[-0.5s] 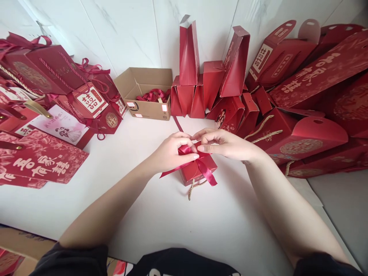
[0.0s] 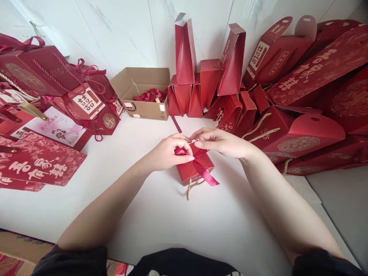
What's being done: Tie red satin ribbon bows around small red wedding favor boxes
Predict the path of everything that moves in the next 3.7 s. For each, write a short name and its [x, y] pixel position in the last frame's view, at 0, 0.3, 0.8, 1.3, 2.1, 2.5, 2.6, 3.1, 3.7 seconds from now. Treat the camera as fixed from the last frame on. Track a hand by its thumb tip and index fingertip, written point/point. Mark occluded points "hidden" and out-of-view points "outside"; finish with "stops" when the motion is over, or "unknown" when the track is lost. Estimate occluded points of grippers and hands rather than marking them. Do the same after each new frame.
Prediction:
red favor box with satin bow: [194, 164] [194, 164] [193, 163] [180, 161] [180, 163] [176, 159] [168, 153] [160, 147] [151, 149]
left hand: [194, 159]/[192, 159] [192, 156]/[189, 154] [184, 157]/[182, 142] [160, 157]/[159, 129] [177, 187]/[175, 143] [171, 177]/[175, 153] [164, 168]/[166, 144] [156, 159]/[157, 136] [150, 158]/[141, 144]
right hand: [196, 144]/[198, 154] [200, 140]/[197, 145] [216, 166]/[226, 169] [210, 161]/[208, 160] [199, 171]/[207, 174] [195, 171]/[201, 175] [193, 172]/[201, 177] [188, 169]/[186, 169] [185, 168]/[185, 168]

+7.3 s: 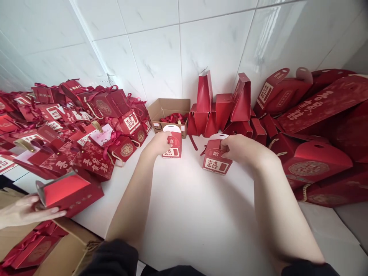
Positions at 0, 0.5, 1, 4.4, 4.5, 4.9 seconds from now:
red favor box with white label: [217, 156] [216, 135] [221, 133] stops
red favor box with white label: [171, 143] [180, 135] [171, 139] [199, 132] stops
open red box with gold lettering: [72, 193] [72, 193] [72, 193] [240, 158] [239, 160] [246, 165]
red box with gold emblem and white-lined flaps: hidden hidden hidden hidden [102, 184] [158, 181]
short dark red strip: [193, 143] [193, 143] [193, 142] [175, 158] stops
left hand: [169, 145]/[173, 141] [181, 138]/[181, 130] [165, 143]/[163, 141] unknown
right hand: [226, 154]/[225, 155] [224, 128]/[220, 124] [184, 162]/[188, 153] [241, 161]/[238, 155] [233, 162]/[224, 150] [232, 158]/[233, 158]

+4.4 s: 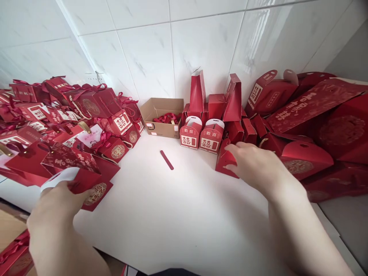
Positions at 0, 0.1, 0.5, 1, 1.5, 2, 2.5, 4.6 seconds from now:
open red box with gold lettering: [231, 159] [230, 162] [236, 166] [239, 167] [245, 164] stops
red box with gold emblem and white-lined flaps: hidden [89, 190] [149, 185] [212, 160] [215, 158] [210, 161] [214, 158] [214, 158]
red favor box with white label and cord: hidden hidden hidden [56, 196] [56, 196] [79, 194] [194, 173] [188, 153]
right hand: [232, 162]/[229, 156] [224, 163]/[216, 151] [223, 159]/[224, 159] [227, 158]/[225, 154] [230, 153]/[227, 149] [209, 157]/[202, 150] [213, 161]/[207, 164] [174, 186]/[170, 180]

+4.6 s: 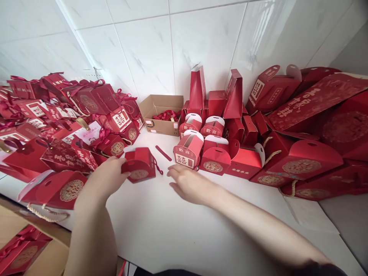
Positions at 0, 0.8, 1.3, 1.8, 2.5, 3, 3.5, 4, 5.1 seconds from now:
small red box with gold emblem: [140, 165] [163, 135] [167, 130] stops
red box with gold emblem and rope handle: [56, 192] [56, 192] [81, 179] [125, 163] [160, 150] stops
red box with gold emblem and red cord: hidden hidden [42, 193] [42, 193] [42, 193] [89, 194] [120, 195] [126, 140] [147, 135]
short dark red strip: [163, 153] [159, 173] [159, 175] [125, 234] [126, 240] [137, 228] [163, 221] [173, 206] [171, 205]
left hand: [128, 171]/[129, 167] [159, 142]/[156, 132] [101, 145]/[77, 141] unknown
right hand: [173, 183]/[169, 177] [150, 216]/[147, 200] [150, 217]/[146, 201] [141, 273]/[150, 263] [144, 268]/[149, 258] [147, 243]/[155, 234] [176, 238]/[180, 236] [189, 223]/[188, 221] [184, 220]/[186, 219]

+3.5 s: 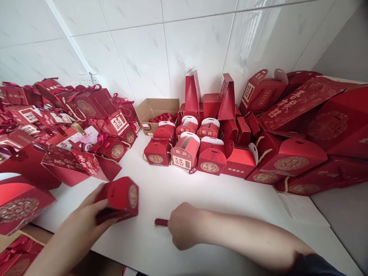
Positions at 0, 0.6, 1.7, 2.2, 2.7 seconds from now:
red box with gold emblem and red cord: [118, 199] [124, 144] [144, 138] stops
red box with gold emblem and white-lined flaps: [22, 203] [22, 203] hidden [135, 178] [131, 161]
short dark red strip: [162, 222] [171, 206] stops
left hand: [127, 210]/[130, 200] [118, 152]/[119, 149] unknown
right hand: [176, 240]/[180, 238] [188, 224]/[187, 223] [183, 221]/[185, 221] stops

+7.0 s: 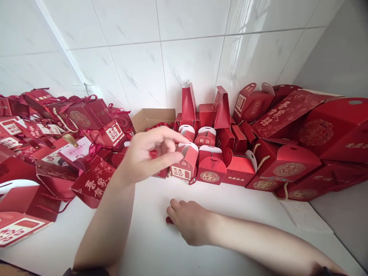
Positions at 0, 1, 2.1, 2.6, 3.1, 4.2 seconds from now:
short dark red strip: [169, 220] [175, 222] [191, 144] [190, 149] [189, 153] [192, 146]
right hand: [184, 230]/[174, 216] [190, 223]/[180, 217] [195, 149]/[192, 141] [195, 152]/[187, 147] [193, 155]/[187, 149] [194, 150]/[195, 149]

